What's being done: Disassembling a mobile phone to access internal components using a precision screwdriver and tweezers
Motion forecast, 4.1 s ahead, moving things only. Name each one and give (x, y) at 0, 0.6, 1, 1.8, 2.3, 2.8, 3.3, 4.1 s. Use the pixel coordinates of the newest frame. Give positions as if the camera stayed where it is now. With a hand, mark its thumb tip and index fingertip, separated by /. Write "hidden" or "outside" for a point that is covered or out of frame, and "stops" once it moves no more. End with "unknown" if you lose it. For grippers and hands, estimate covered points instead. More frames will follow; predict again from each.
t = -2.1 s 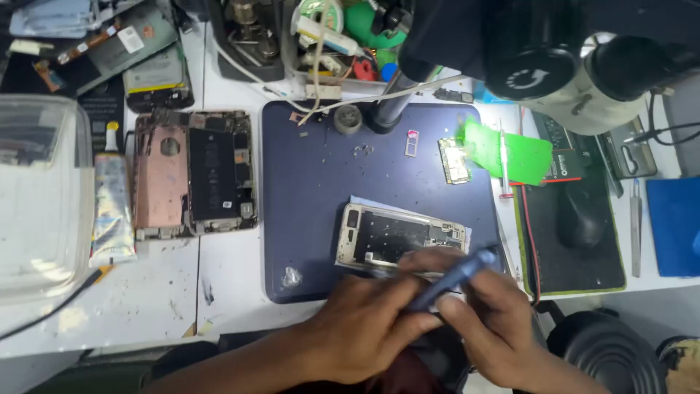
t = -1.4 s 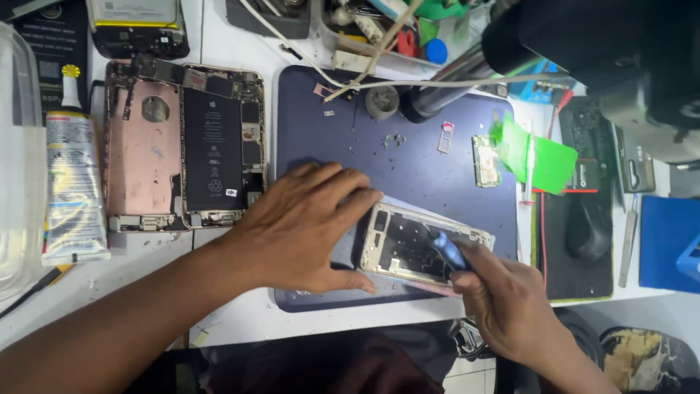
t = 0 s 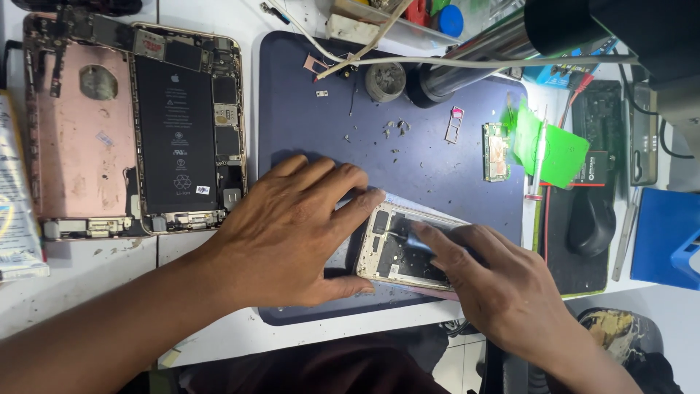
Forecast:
blue-handled precision tool: (429, 247) (419, 246) (421, 245) (414, 254) (419, 250) (457, 257) (443, 256) (412, 320)
pastel LCD screen packet: (424, 247) (424, 247) (424, 247) (424, 247) (424, 247) (424, 247) (435, 249) (440, 256)
left hand: (370, 290)/(375, 197) (370, 290)/(375, 197) (371, 289)/(376, 197) (371, 290)/(376, 197) (372, 291)/(377, 199) (381, 304)/(392, 187) (405, 254)/(389, 240) (417, 252)/(424, 249)
right hand: (452, 258)/(420, 226) (453, 256)/(409, 226) (451, 256)/(410, 225) (451, 268)/(407, 235) (456, 263)/(409, 230) (461, 274)/(439, 235) (454, 266)/(433, 235) (393, 314)/(428, 293)

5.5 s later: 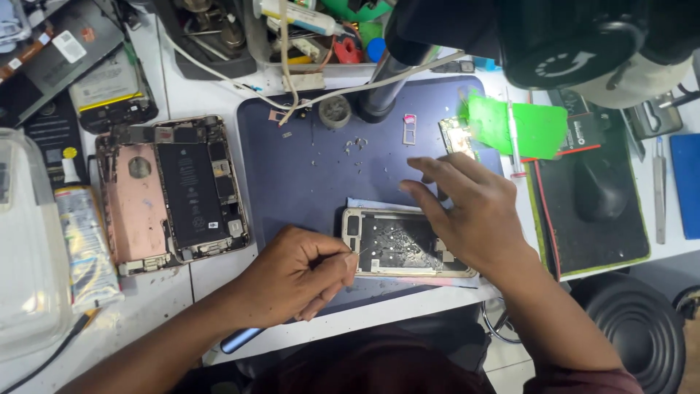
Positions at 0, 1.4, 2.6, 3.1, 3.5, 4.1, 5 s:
blue-handled precision tool: (287, 308) (429, 262) (427, 257) (430, 255) (431, 255) (428, 258) (424, 257)
left hand: (351, 257)/(342, 295) (363, 289)/(353, 200) stops
right hand: (403, 184)/(410, 166) (393, 273)/(369, 242) (386, 274)/(359, 246) (388, 271)/(360, 248) (387, 272)/(361, 248) (395, 266)/(357, 251) (383, 270)/(359, 252)

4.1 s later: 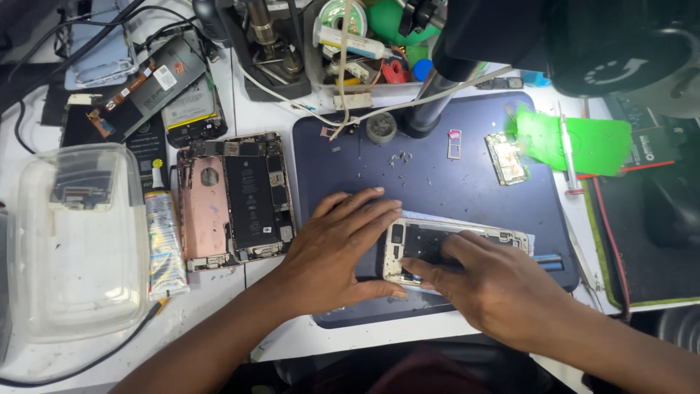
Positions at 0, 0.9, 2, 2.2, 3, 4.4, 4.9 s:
blue-handled precision tool: (476, 271) (471, 269) (447, 275) (416, 317) (341, 324) (339, 319) (349, 313)
left hand: (405, 296)/(401, 210) (406, 297)/(400, 211) (408, 279)/(412, 229) (410, 262)/(427, 264) (406, 296)/(367, 332) (395, 288)/(359, 301) (402, 270)/(399, 305)
right hand: (440, 278)/(402, 260) (429, 281)/(405, 261) (451, 292)/(445, 244) (403, 305)/(437, 288) (424, 291)/(430, 298) (417, 284)/(423, 286) (454, 191)/(475, 176)

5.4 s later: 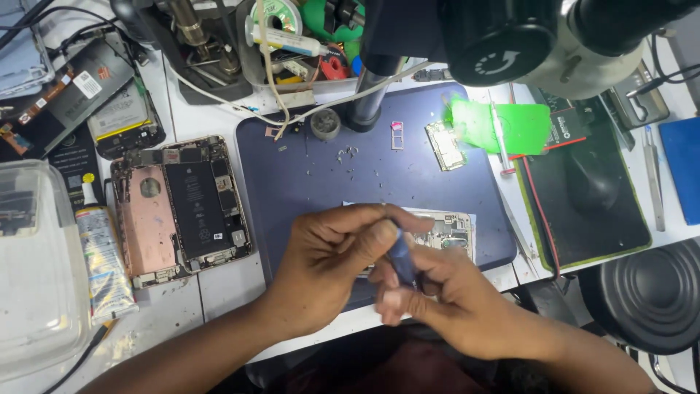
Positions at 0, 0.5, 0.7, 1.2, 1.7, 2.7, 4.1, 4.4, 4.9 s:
blue-handled precision tool: (402, 266) (480, 224) (474, 213) (473, 208) (498, 233) (513, 233) (469, 247) (464, 245) (463, 245)
left hand: (390, 229)/(415, 229) (383, 281)/(361, 206) (381, 280)/(361, 206) (366, 202)/(358, 215) (329, 140)/(315, 158) (384, 254)/(372, 215) (394, 249)/(374, 233) stops
right hand: (390, 294)/(389, 291) (473, 240)/(497, 250) (468, 226)/(482, 229) (472, 223)/(476, 219) (485, 248)/(481, 236) (509, 248)/(512, 235) (462, 257)/(461, 238) (455, 255)/(461, 232) (456, 256)/(458, 236)

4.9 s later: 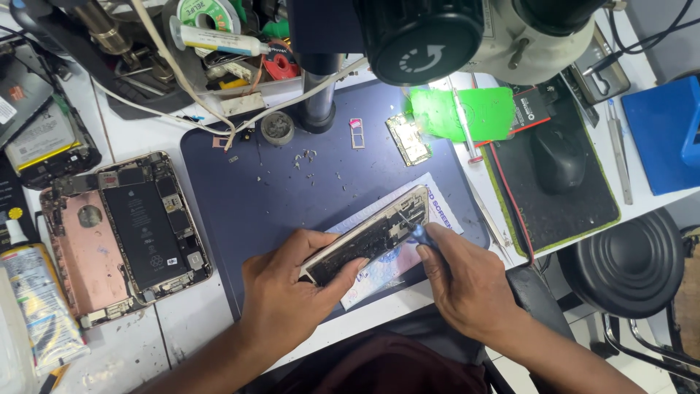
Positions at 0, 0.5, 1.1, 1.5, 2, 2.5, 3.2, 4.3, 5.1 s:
blue-handled precision tool: (431, 243) (432, 243) (436, 241) (445, 235) (441, 239) (504, 228) (499, 227) (469, 226) (491, 234)
left hand: (360, 256)/(333, 244) (363, 258)/(336, 244) (357, 257)/(335, 241) (355, 254)/(333, 239) (358, 255)/(335, 242) (339, 258)/(332, 227) stops
right hand: (424, 255)/(425, 234) (424, 254)/(427, 227) (435, 249)/(428, 230) (439, 240)/(432, 225) (433, 250)/(436, 223) (458, 238)/(429, 203) (446, 233)/(419, 203) (456, 231)/(423, 198) (440, 238)/(407, 209)

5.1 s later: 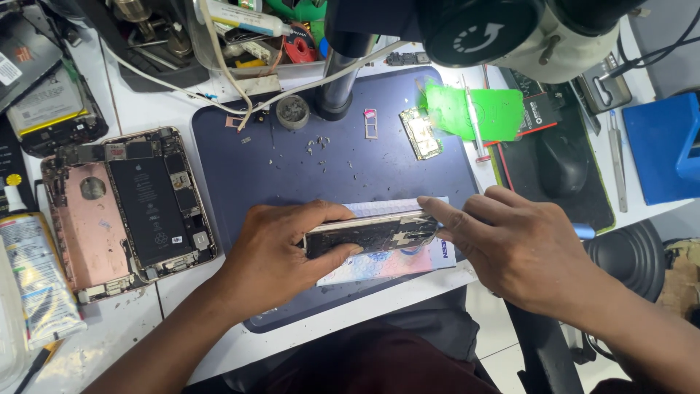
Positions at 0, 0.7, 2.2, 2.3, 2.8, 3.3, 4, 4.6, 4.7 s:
blue-handled precision tool: (505, 229) (487, 231) (480, 232) (481, 233) (440, 245) (377, 295) (289, 297) (265, 308) (267, 285)
left hand: (356, 247)/(349, 217) (358, 250)/(352, 217) (360, 250)/(355, 218) (361, 250)/(355, 216) (368, 248)/(361, 201) (375, 232)/(380, 233) (346, 245)/(352, 274) (332, 230)/(319, 268) (322, 226)/(315, 252)
right hand: (453, 231)/(424, 200) (423, 235)/(398, 201) (415, 238)/(395, 200) (414, 239)/(396, 201) (434, 258)/(407, 209) (358, 271)/(398, 245) (372, 240)/(356, 223) (427, 144)/(433, 153) (425, 148)/(426, 151)

